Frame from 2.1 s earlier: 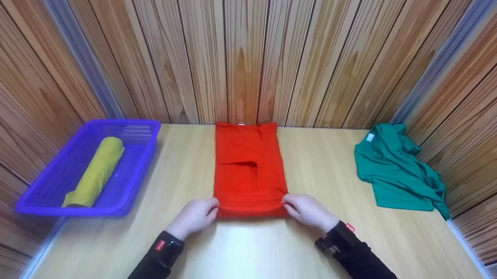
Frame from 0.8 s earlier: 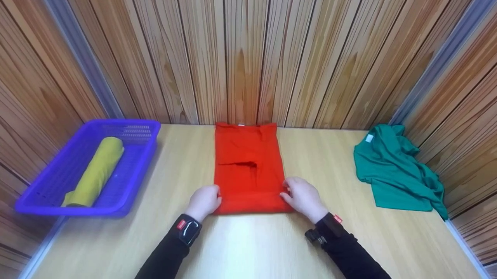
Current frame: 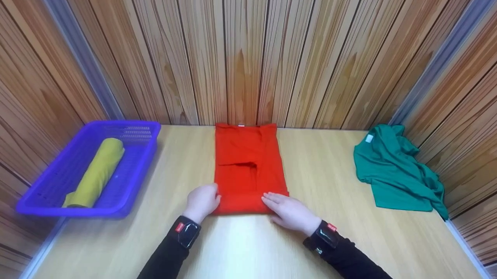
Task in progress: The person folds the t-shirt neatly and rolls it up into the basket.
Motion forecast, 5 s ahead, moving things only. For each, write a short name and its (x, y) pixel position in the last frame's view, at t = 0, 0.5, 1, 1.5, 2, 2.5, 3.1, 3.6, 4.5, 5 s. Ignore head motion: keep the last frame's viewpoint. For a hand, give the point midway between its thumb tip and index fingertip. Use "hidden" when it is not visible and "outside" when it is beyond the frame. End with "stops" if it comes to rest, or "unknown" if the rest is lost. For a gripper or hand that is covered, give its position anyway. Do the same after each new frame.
left hand: (221, 197) (231, 207) (226, 208) (226, 207) (227, 210) (230, 205) (232, 201) (232, 201) (229, 205) (229, 208)
right hand: (269, 209) (270, 208) (272, 205) (273, 205) (276, 209) (277, 203) (277, 197) (273, 206) stops

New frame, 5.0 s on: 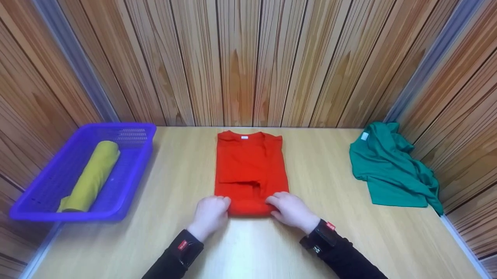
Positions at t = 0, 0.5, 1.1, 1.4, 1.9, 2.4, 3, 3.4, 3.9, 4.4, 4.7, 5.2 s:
left hand: (226, 209) (229, 214) (233, 202) (233, 203) (233, 202) (235, 199) (233, 200) (233, 206) (234, 213) (238, 204) stops
right hand: (272, 208) (275, 210) (275, 202) (272, 199) (272, 207) (271, 206) (271, 204) (272, 206) (275, 208) (274, 201) (274, 199) (273, 206)

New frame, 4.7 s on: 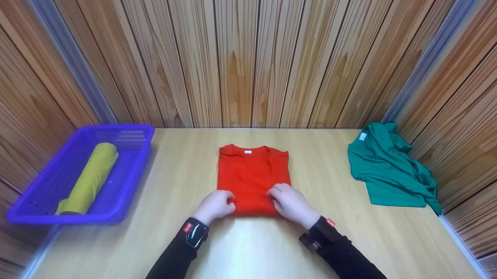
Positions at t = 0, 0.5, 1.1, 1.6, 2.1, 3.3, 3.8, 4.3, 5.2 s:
right hand: (273, 199) (272, 207) (273, 204) (273, 204) (274, 205) (276, 207) (272, 204) (273, 211) (274, 210)

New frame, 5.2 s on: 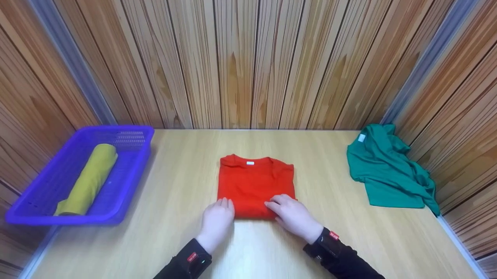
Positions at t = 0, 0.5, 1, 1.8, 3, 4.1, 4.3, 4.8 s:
red t-shirt: (255, 188) (255, 190) (256, 195) (256, 194) (254, 193) (255, 195) (255, 199) (255, 205)
left hand: (231, 206) (229, 211) (232, 215) (232, 202) (233, 202) (230, 210) (230, 214) (233, 218)
right hand: (273, 211) (274, 212) (278, 211) (277, 201) (276, 206) (276, 205) (277, 207) (279, 210)

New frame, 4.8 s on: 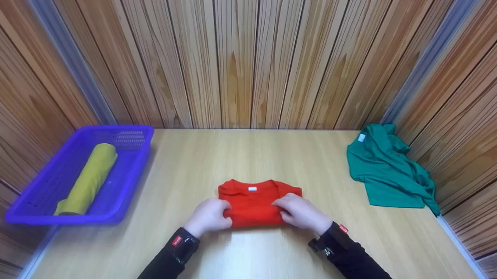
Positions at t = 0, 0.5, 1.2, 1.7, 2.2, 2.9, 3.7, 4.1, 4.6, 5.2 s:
left hand: (233, 218) (231, 212) (230, 210) (239, 200) (236, 208) (239, 216) (234, 216) (233, 215) (236, 212) (243, 211)

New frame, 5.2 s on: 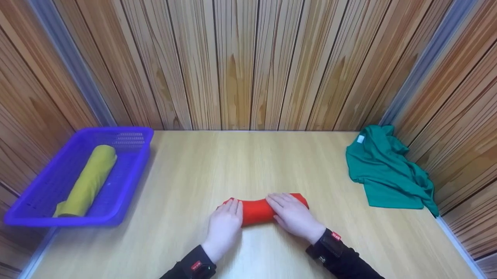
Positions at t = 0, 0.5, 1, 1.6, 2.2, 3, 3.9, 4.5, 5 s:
red t-shirt: (257, 212) (256, 209) (255, 206) (257, 206) (259, 206) (259, 207) (254, 208) (239, 202) (219, 184)
left hand: (242, 212) (241, 212) (241, 211) (251, 210) (256, 209) (256, 211) (251, 212) (236, 208) (208, 197)
right hand: (274, 208) (272, 204) (272, 201) (271, 202) (271, 202) (272, 202) (265, 203) (248, 196) (262, 182)

